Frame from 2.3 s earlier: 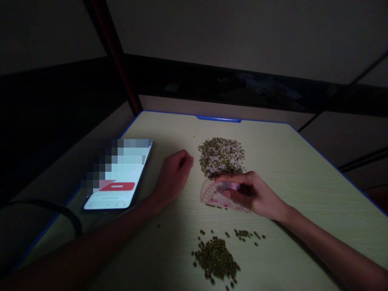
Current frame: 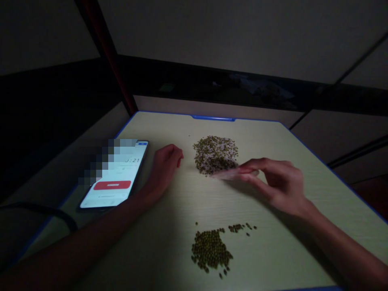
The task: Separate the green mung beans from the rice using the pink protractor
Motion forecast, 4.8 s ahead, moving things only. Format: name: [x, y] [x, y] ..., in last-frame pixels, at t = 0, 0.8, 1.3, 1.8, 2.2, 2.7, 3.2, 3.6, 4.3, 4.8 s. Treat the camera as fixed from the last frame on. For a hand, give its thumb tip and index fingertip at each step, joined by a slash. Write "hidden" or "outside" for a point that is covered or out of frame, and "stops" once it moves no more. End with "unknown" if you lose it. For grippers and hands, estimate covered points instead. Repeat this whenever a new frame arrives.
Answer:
pink transparent protractor: [229, 173] [231, 173] [232, 175] [234, 175] [235, 177] [225, 181] [233, 178] [235, 178] [225, 183] [215, 198]
right hand: [242, 178]/[237, 177] [236, 172]/[235, 168] [235, 171]/[232, 168] [239, 174]/[241, 174] [240, 177]/[241, 177] [231, 179]/[231, 178] [236, 174]/[237, 174] [236, 173]/[239, 172] [230, 182]/[228, 180] [221, 198]/[221, 198]

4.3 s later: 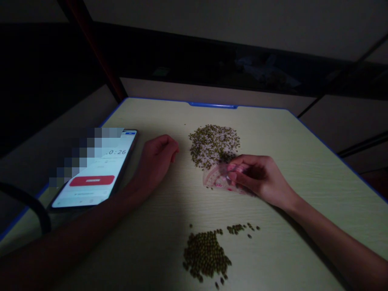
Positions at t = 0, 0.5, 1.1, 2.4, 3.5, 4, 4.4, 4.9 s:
pink transparent protractor: [223, 178] [211, 196] [232, 172] [231, 174] [219, 195] [212, 197] [227, 176] [210, 183]
right hand: [229, 177]/[227, 175] [218, 195]/[218, 196] [235, 168]/[235, 167] [235, 172]/[236, 170] [223, 192]/[223, 193] [218, 195]/[216, 195] [227, 173]/[228, 171] [216, 181]/[217, 179]

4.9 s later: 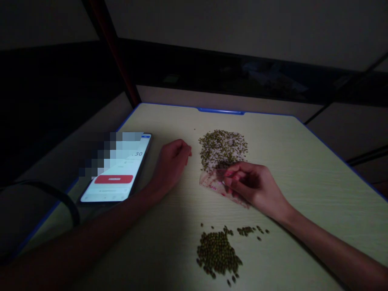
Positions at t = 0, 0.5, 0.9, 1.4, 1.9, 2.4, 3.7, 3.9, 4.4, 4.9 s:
pink transparent protractor: [221, 185] [220, 174] [243, 159] [241, 176] [231, 169] [227, 168] [221, 166] [220, 166] [219, 169] [209, 168]
right hand: [226, 183]/[227, 181] [227, 173]/[230, 174] [248, 157]/[253, 157] [245, 174]/[248, 174] [240, 171]/[243, 170] [234, 170]/[236, 170] [228, 166]/[229, 166] [227, 168]/[229, 166] [225, 168]/[225, 168] [217, 168]/[211, 166]

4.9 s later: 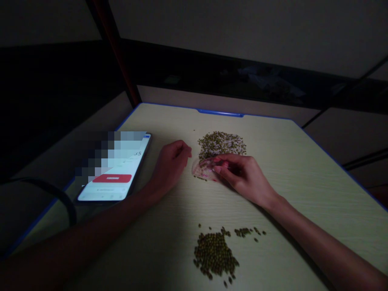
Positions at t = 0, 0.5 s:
pink transparent protractor: [209, 170] [201, 196]
right hand: [216, 169]/[210, 167] [207, 190]/[197, 185]

